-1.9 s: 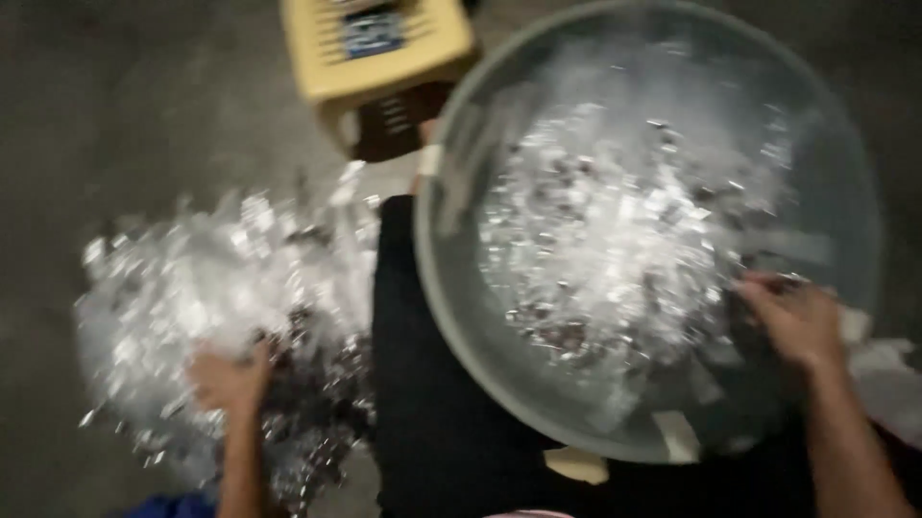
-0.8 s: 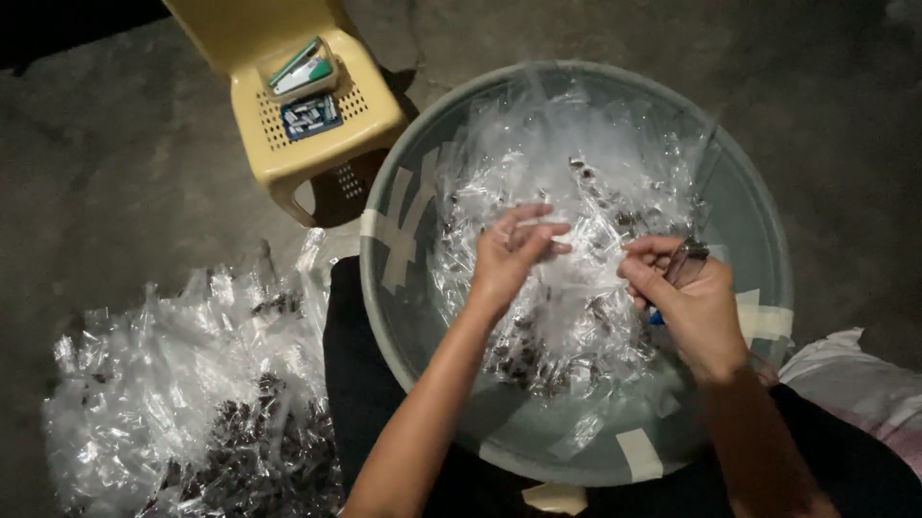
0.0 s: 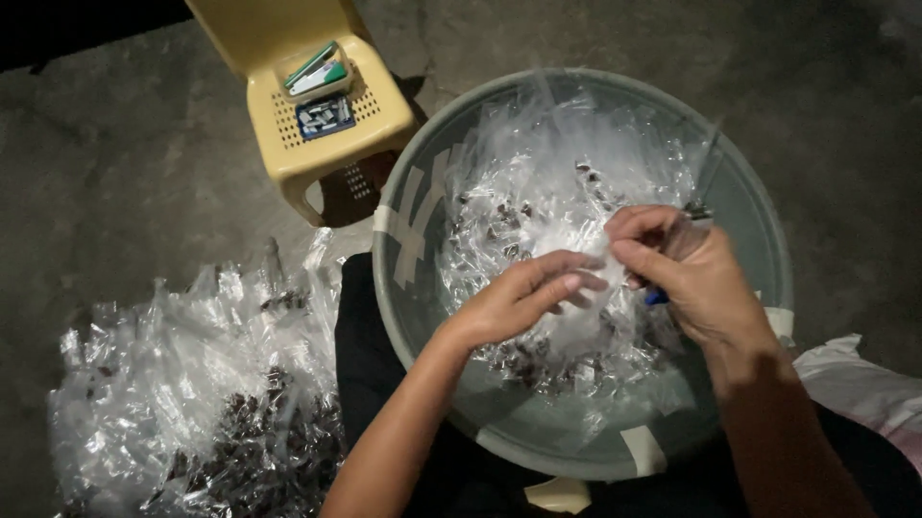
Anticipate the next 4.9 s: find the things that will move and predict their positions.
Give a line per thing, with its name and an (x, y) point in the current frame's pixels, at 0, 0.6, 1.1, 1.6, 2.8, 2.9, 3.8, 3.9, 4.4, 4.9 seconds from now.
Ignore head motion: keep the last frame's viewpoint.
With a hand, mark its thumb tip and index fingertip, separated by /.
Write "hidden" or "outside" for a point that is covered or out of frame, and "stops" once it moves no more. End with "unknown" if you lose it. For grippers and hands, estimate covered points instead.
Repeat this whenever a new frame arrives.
blue and silver stapler: (680, 252) (672, 261) (819, 267) (766, 277) (621, 255) (607, 266) (615, 280) (619, 278) (697, 268) (668, 252)
bunch of clear plastic sachets: (588, 292) (605, 306) (693, 283) (659, 290) (571, 320) (570, 329) (168, 386) hidden hidden hidden
bunch of clear plastic sachets: hidden hidden hidden hidden hidden hidden hidden hidden (629, 279) (593, 278)
left hand: (578, 289)/(598, 267) (576, 334)/(587, 302) (563, 303)/(567, 289) (566, 239)/(564, 235) (566, 291)/(568, 313) (578, 302)/(577, 327) (195, 386)/(158, 377) (277, 316)/(237, 291) (552, 249)/(544, 256) (587, 237)/(569, 216)
right hand: (623, 255)/(622, 240) (621, 281)/(614, 266) (770, 271)/(778, 266) (702, 279)/(694, 273) (626, 213)/(585, 240) (615, 206)/(592, 254) (592, 289)/(596, 270) (593, 282)/(597, 276) (656, 251)/(658, 244) (621, 247)/(623, 218)

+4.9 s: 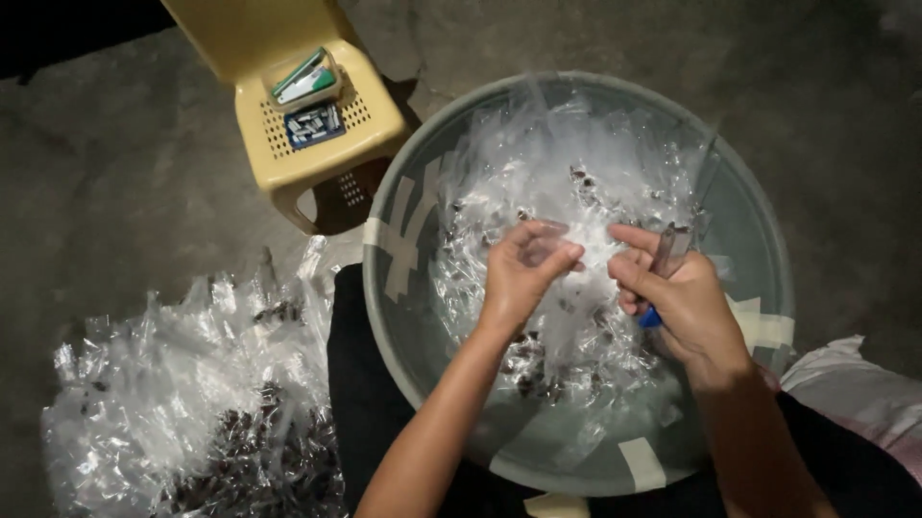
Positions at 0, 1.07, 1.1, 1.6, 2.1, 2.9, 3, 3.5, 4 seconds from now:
blue and silver stapler: (664, 269) (659, 259) (662, 256) (694, 245) (639, 270) (602, 278) (613, 261) (633, 331) (679, 323)
bunch of clear plastic sachets: (588, 295) (569, 303) (573, 303) (596, 290) (576, 309) (571, 336) (573, 339) (138, 383) hidden
left hand: (581, 252)/(562, 230) (566, 279)/(564, 260) (561, 277)/(565, 251) (543, 317)/(582, 261) (606, 338)/(580, 241) (573, 308)/(572, 334) (582, 322)/(581, 349) (174, 407)/(181, 399) (363, 314)/(345, 271)
right hand: (615, 264)/(618, 233) (605, 262)/(604, 247) (610, 258)/(611, 242) (643, 251)/(623, 215) (599, 309)/(596, 273) (621, 213)/(588, 258) (613, 208)/(597, 264) (600, 340)/(606, 340) (652, 336)/(655, 324)

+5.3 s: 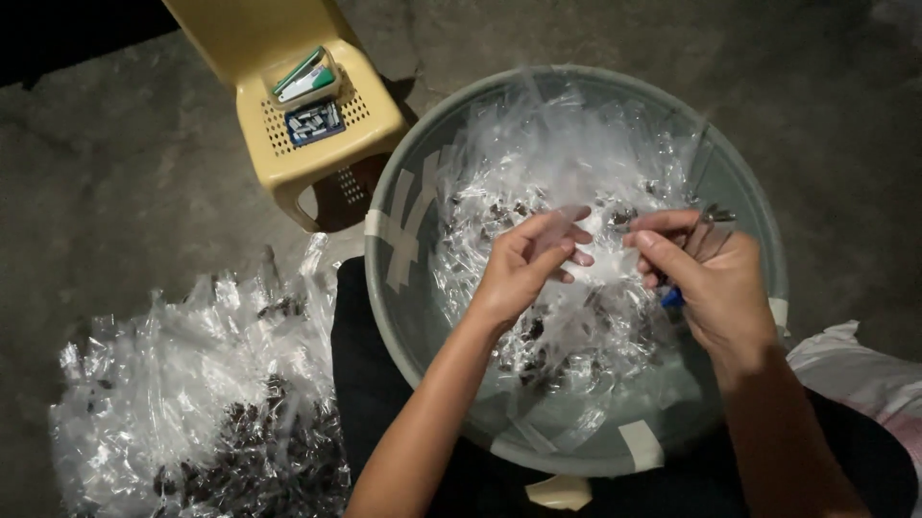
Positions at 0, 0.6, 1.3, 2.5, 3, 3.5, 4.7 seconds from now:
blue and silver stapler: (697, 252) (694, 239) (707, 253) (691, 249) (677, 232) (817, 238) (674, 231)
bunch of clear plastic sachets: (602, 288) (590, 276) (549, 275) (595, 290) (597, 276) (655, 231) (582, 279)
left hand: (573, 247)/(582, 211) (574, 232)/(583, 227) (557, 241)/(558, 231) (565, 267)/(586, 239) (571, 282)/(591, 273) (492, 240)/(516, 244) (571, 271)/(586, 307)
right hand: (644, 242)/(641, 226) (631, 231)/(639, 210) (741, 201)/(665, 194) (634, 256)/(625, 206) (629, 208)/(634, 201) (719, 228)/(731, 216) (623, 199)/(631, 189)

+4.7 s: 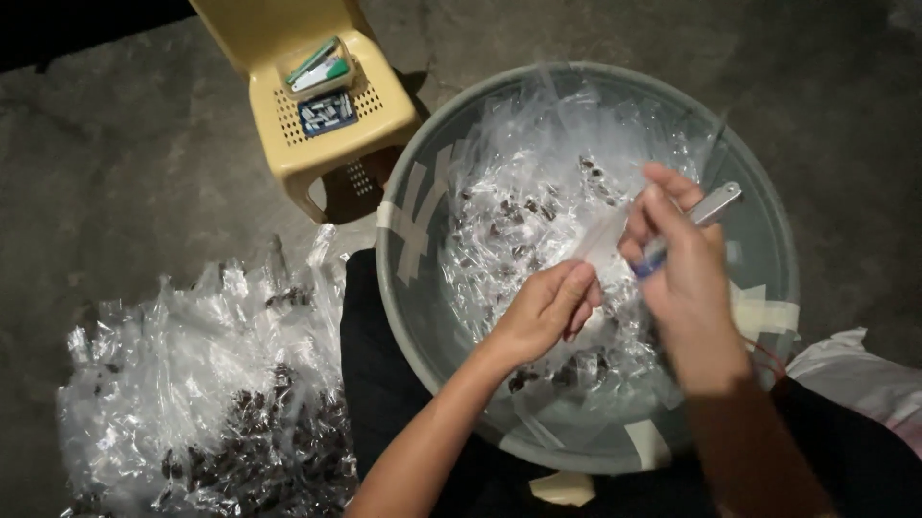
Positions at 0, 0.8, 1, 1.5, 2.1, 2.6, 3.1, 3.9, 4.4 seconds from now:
blue and silver stapler: (689, 227) (648, 213) (555, 314) (571, 351) (762, 284) (700, 259) (760, 217) (682, 247) (803, 216)
bunch of clear plastic sachets: (594, 273) (462, 327) (125, 345) hidden hidden hidden hidden hidden hidden
bunch of clear plastic sachets: hidden hidden hidden hidden (676, 273) (613, 277) (631, 255) (591, 283) (629, 241)
left hand: (583, 265)/(596, 302) (442, 348)/(451, 353) (165, 369)/(173, 372) (272, 316)/(238, 301) (572, 255)/(565, 260) (607, 230)/(597, 211) (575, 244)/(573, 232) (583, 246)/(575, 239) (518, 203)/(545, 200)
right hand: (638, 194)/(646, 184) (646, 167)/(628, 211) (543, 324)/(526, 319) (558, 360)/(545, 343) (717, 283)/(717, 270) (657, 245)/(657, 207) (719, 192)/(733, 190) (625, 254)/(616, 216) (727, 196)/(741, 188)

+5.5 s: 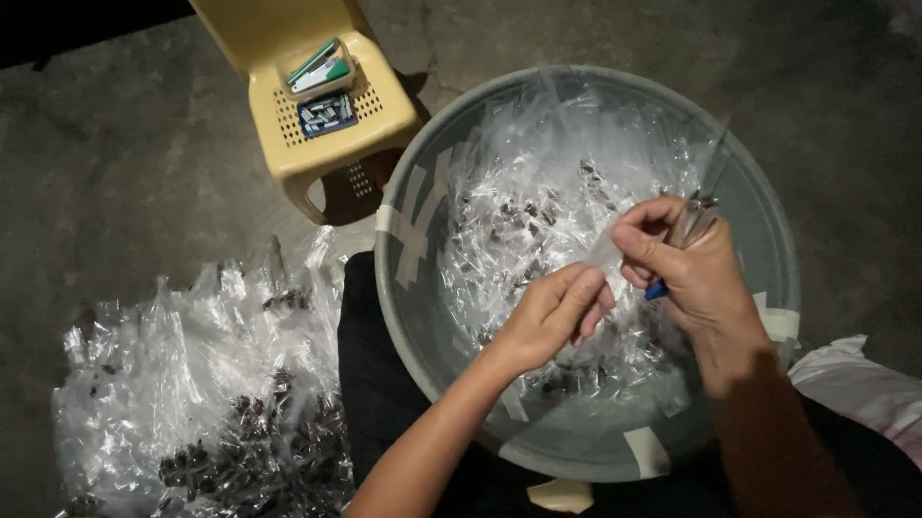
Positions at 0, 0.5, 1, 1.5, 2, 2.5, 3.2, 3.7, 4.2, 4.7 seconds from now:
blue and silver stapler: (683, 245) (619, 246) (666, 217) (548, 318) (600, 302) (644, 301) (771, 345) (864, 376) (898, 305) (810, 274)
bunch of clear plastic sachets: (594, 281) (574, 310) (467, 334) (182, 399) hidden hidden hidden hidden hidden hidden
bunch of clear plastic sachets: hidden hidden hidden hidden (563, 320) (590, 304) (757, 292) (785, 325) (772, 288) (718, 283)
left hand: (592, 271)/(607, 305) (567, 277)/(574, 305) (439, 348)/(439, 373) (169, 407)/(153, 413) (411, 327)/(410, 323) (591, 286)/(583, 267) (636, 224)/(647, 214) (632, 257)/(636, 253) (678, 222)/(671, 210) (725, 252)/(715, 200)
right hand: (616, 232)/(624, 221) (643, 198)/(589, 217) (670, 172)/(657, 206) (571, 310)/(573, 303) (591, 318)/(586, 315) (611, 317)/(607, 291) (830, 331)/(828, 302) (836, 364)/(850, 331) (842, 284)/(841, 272) (756, 259)/(751, 239)

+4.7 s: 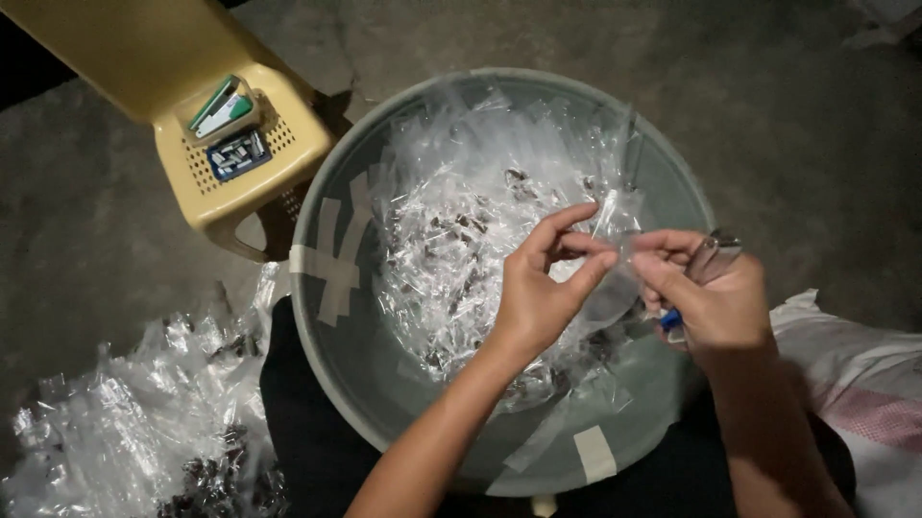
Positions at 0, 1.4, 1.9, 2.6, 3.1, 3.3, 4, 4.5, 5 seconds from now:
blue and silver stapler: (700, 273) hidden (790, 273) (673, 226) (608, 252) (623, 236) (646, 236) (601, 246) (539, 260)
bunch of clear plastic sachets: (612, 295) (707, 261) (673, 278) (555, 273) (514, 307) (524, 291) (538, 293) (516, 288) (503, 325)
left hand: (610, 263)/(593, 210) (575, 185)/(531, 188) (568, 179)/(572, 172) (498, 241)/(513, 222) (487, 299)/(507, 238) (471, 309)/(505, 257) (490, 338)/(508, 267) (517, 281)/(535, 314) (503, 295)/(510, 327)
right hand: (648, 264)/(643, 242) (746, 312)/(791, 255) (725, 272)/(732, 259) (612, 230)/(607, 216) (561, 263)/(532, 218) (574, 244)/(548, 209) (586, 241)/(577, 228) (545, 244)/(538, 219) (547, 195)/(521, 241)

